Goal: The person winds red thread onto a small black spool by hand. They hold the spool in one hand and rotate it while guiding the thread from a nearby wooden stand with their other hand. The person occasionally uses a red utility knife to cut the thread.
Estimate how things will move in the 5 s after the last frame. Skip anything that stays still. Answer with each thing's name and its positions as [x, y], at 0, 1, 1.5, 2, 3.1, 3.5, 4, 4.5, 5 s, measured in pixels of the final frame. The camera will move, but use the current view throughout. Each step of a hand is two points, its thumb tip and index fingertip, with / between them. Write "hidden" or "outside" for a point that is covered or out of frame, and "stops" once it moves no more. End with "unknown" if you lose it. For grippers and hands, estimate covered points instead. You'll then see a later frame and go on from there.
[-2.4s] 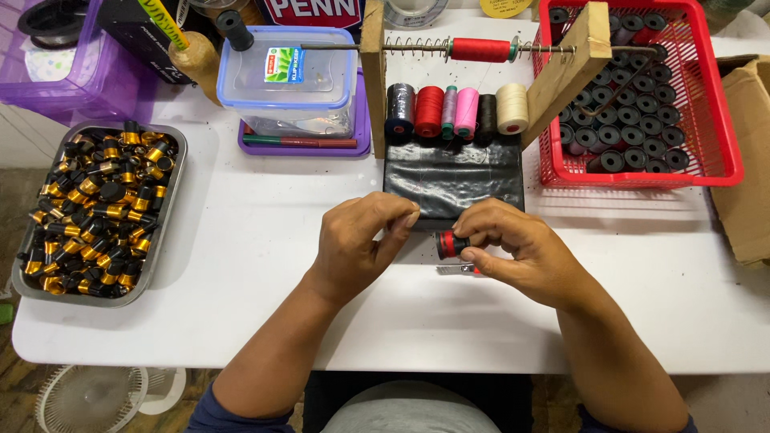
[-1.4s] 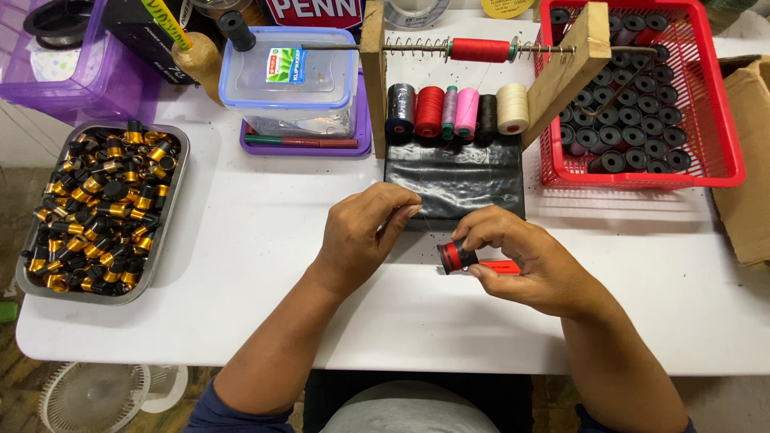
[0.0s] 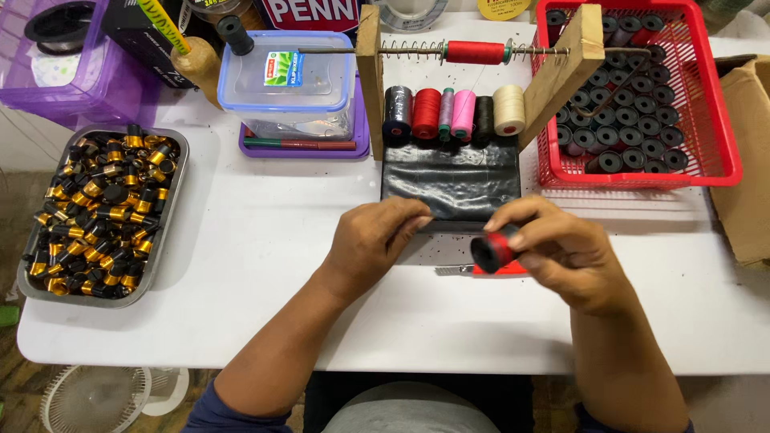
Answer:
small black spool wound with red thread: [494, 249] [488, 195] [449, 235] [443, 257] [509, 265] [535, 184] [495, 193] [451, 224] [434, 251]
left hand: [425, 217]/[430, 212] [446, 266]/[446, 266] [409, 223]/[411, 223] [407, 206]/[407, 203] [437, 234]/[438, 217] [457, 285]/[467, 265] [448, 282]/[457, 285] [409, 236]/[409, 235] [392, 202]/[392, 198]
right hand: [521, 258]/[510, 244] [501, 203]/[496, 187] [463, 241]/[453, 227] [454, 264]/[443, 253] [541, 271]/[523, 254] [555, 187]/[551, 173] [508, 199]/[505, 186] [467, 232]/[459, 219] [446, 259]/[435, 247]

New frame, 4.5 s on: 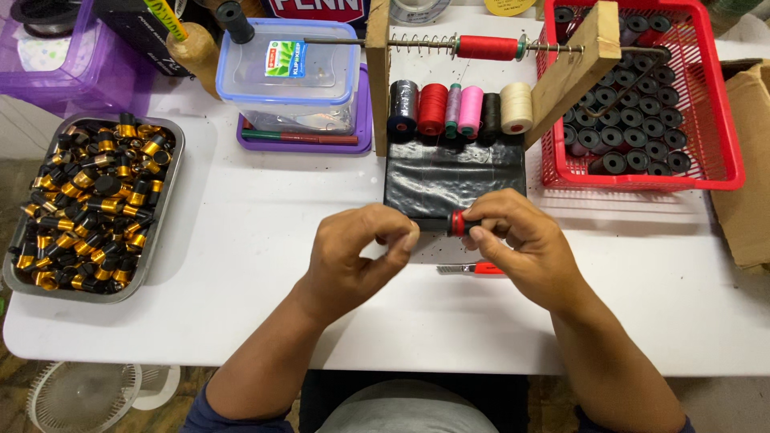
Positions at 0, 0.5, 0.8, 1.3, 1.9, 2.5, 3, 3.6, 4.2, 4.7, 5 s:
small black spool wound with red thread: [458, 224] [442, 251] [444, 264] [475, 274] [550, 192] [495, 194] [452, 227] [444, 252] [459, 263] [534, 232] [531, 192]
left hand: [418, 236]/[419, 235] [400, 200]/[401, 196] [402, 192]/[406, 189] [420, 203]/[425, 200] [462, 275]/[472, 242] [456, 272]/[465, 272] [424, 231]/[428, 229] [411, 203]/[418, 200] [422, 204]/[427, 202] [452, 259]/[460, 226] [462, 300]/[473, 264]
right hand: [475, 232]/[466, 218] [453, 259]/[443, 247] [458, 274]/[446, 261] [498, 287]/[486, 269] [578, 196]/[570, 180] [515, 190]/[506, 180] [470, 231]/[461, 218] [459, 262]/[451, 247] [476, 275]/[466, 256] [567, 239]/[557, 224] [552, 196]/[549, 182]

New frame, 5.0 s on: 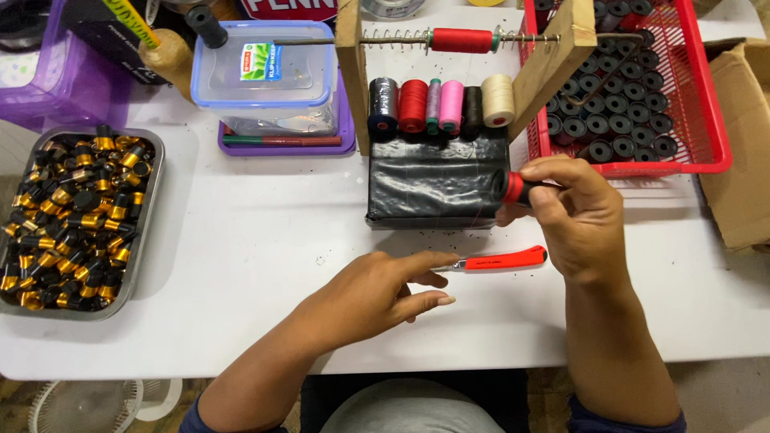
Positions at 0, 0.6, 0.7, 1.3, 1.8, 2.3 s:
small black spool wound with red thread: [513, 188] [492, 186] [490, 186] [455, 210] [430, 239] [427, 263]
strand of red thread: hidden [462, 241] [462, 241] [410, 229] hidden hidden
left hand: [448, 301]/[458, 264] [440, 298]/[442, 293] [438, 296]/[440, 294] [419, 272]/[424, 267] [385, 225]/[390, 221] [384, 203]/[389, 202]
right hand: [534, 191]/[530, 176] [510, 192]/[505, 178] [509, 192]/[505, 179] [468, 215]/[461, 201] [440, 243]/[433, 229] [441, 271]/[430, 259]

